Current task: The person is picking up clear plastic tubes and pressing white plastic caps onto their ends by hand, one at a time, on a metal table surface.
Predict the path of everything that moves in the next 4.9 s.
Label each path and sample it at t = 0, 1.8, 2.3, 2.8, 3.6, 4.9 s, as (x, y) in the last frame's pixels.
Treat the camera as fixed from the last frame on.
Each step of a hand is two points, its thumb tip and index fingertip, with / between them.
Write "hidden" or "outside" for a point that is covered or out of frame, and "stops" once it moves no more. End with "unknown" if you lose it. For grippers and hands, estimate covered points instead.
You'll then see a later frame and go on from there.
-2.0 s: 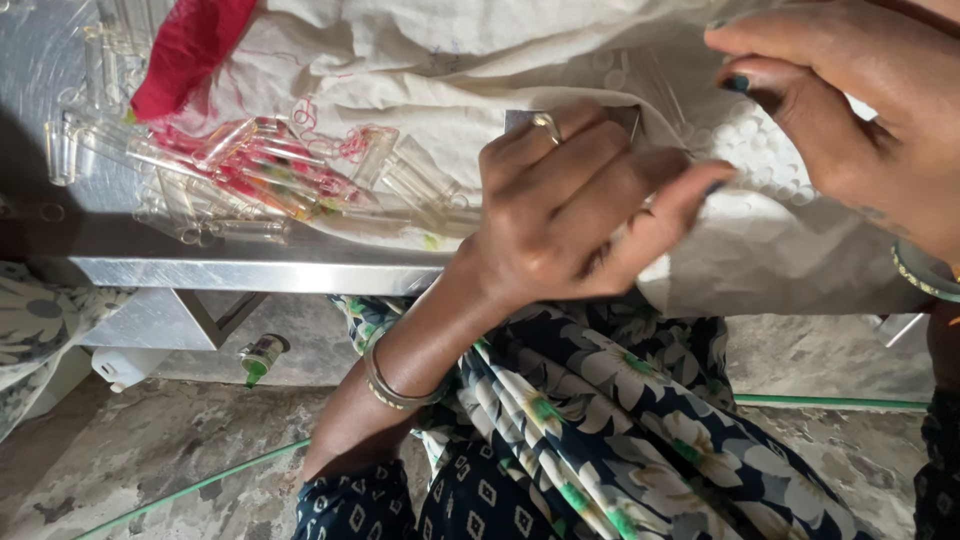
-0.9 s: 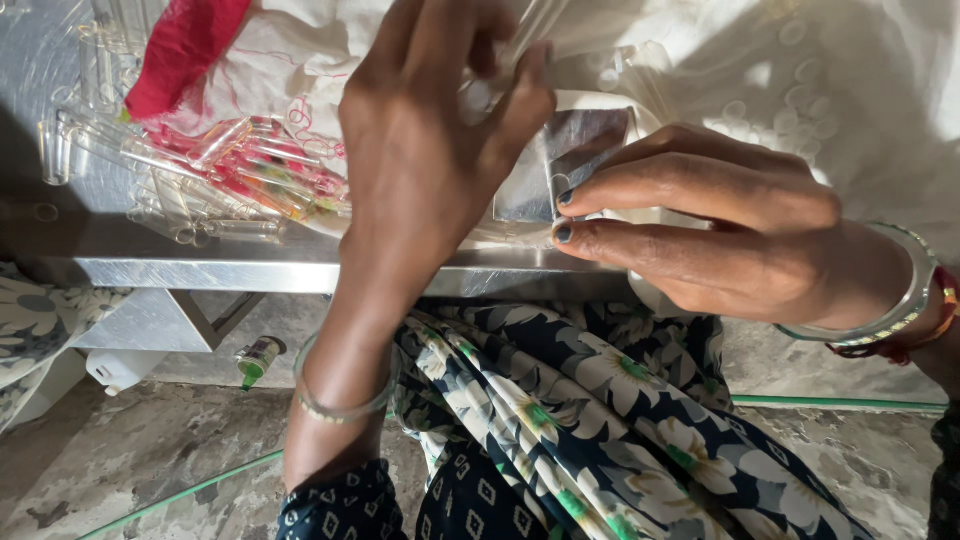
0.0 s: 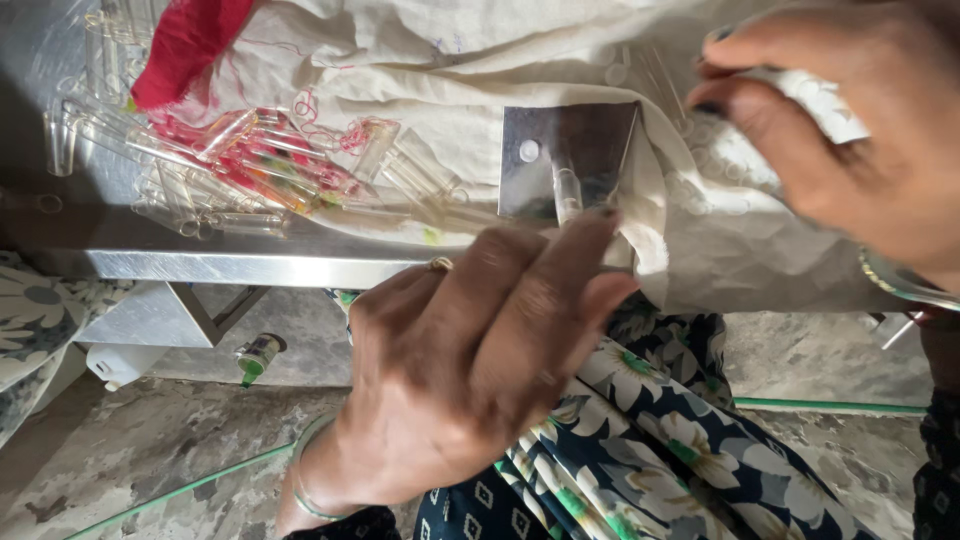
bunch of capped clear tubes: hidden (357, 185) (359, 98) (361, 38) hidden hidden
clear plastic tube: (569, 202) (374, 109) hidden hidden hidden hidden
clear plastic tube: hidden hidden hidden hidden (539, 247) (570, 215)
left hand: (620, 285)/(598, 203) (440, 111)/(441, 107) outside outside (564, 275)/(518, 239) (565, 201)/(590, 174)
right hand: (731, 115)/(751, 69) (733, 109)/(710, 88) (646, 172)/(643, 199) (589, 226)/(589, 222) (612, 200)/(642, 180) (686, 135)/(645, 107)

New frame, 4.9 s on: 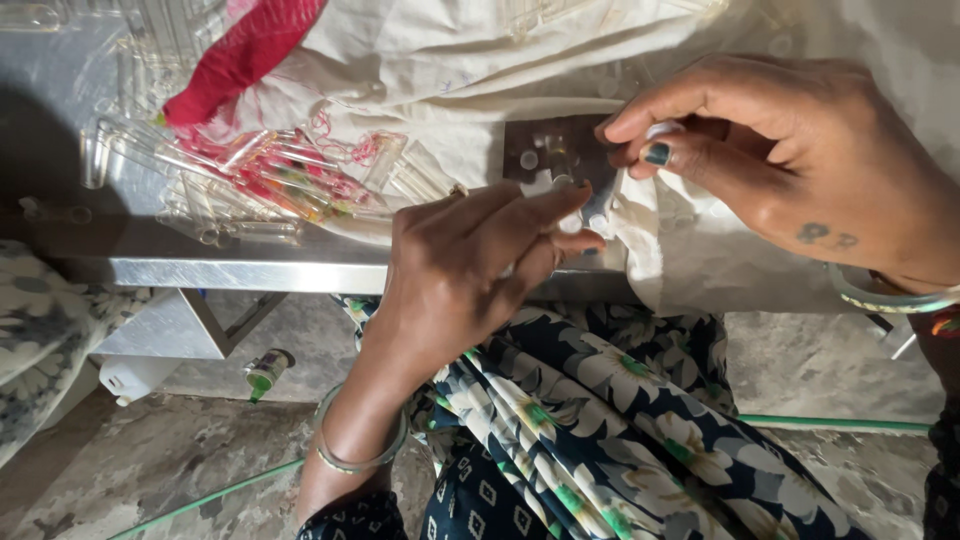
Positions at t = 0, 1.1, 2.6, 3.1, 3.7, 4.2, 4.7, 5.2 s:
bunch of capped clear tubes: hidden (481, 19) (476, 285) (526, 289) (530, 265) (534, 248) hidden hidden
clear plastic tube: hidden outside (537, 224) (556, 226) (551, 228) (565, 236) hidden hidden
small white plastic cap: (662, 132) (585, 207) (570, 195) (571, 200) (571, 218) (572, 233) hidden hidden
left hand: (556, 212)/(577, 186) (505, 4)/(476, 1) (517, 253)/(494, 234) (547, 267)/(531, 242) (575, 240)/(543, 223) (574, 227)/(569, 190) (627, 55)/outside outside
right hand: (666, 150)/(626, 125) (589, 218)/(583, 191) (588, 203)/(606, 151) (595, 207)/(619, 144) (642, 165)/(672, 85) (674, 126)/(659, 93) (692, 149)/(635, 124) (678, 143)/(647, 104)

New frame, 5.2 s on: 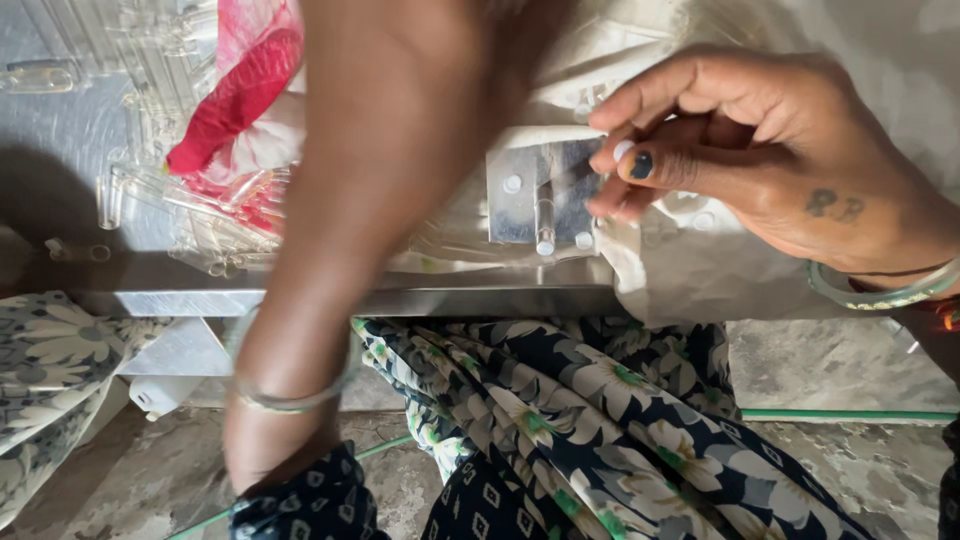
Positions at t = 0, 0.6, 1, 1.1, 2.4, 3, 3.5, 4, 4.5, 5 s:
clear plastic tube: hidden hidden (527, 241) (542, 225) hidden hidden hidden hidden hidden hidden
clear plastic tube: hidden hidden hidden hidden hidden hidden hidden hidden (459, 232) (512, 224)
small white plastic cap: (622, 152) (540, 241) (535, 232) (548, 218) hidden hidden hidden hidden hidden hidden
small white plastic cap: hidden hidden hidden hidden hidden hidden hidden (690, 100) (535, 244) (546, 207)
left hand: (547, 44)/(544, 11) (466, 161)/(467, 143) (532, 278)/(523, 251) (537, 267)/(537, 231) (692, 160)/(650, 61) (675, 180)/(665, 113) (656, 223)/(663, 178) (594, 35)/(586, 10) (461, 243)/(436, 212) (557, 269)/(539, 227)
right hand: (636, 167)/(605, 132) (548, 252)/(528, 228) (553, 246)/(544, 216) (568, 232)/(559, 204) (696, 90)/(663, 76) (821, 25)/(772, 53) (762, 30)/(723, 58) (741, 130)/(721, 121) (547, 266)/(540, 233) (583, 217)/(568, 187)

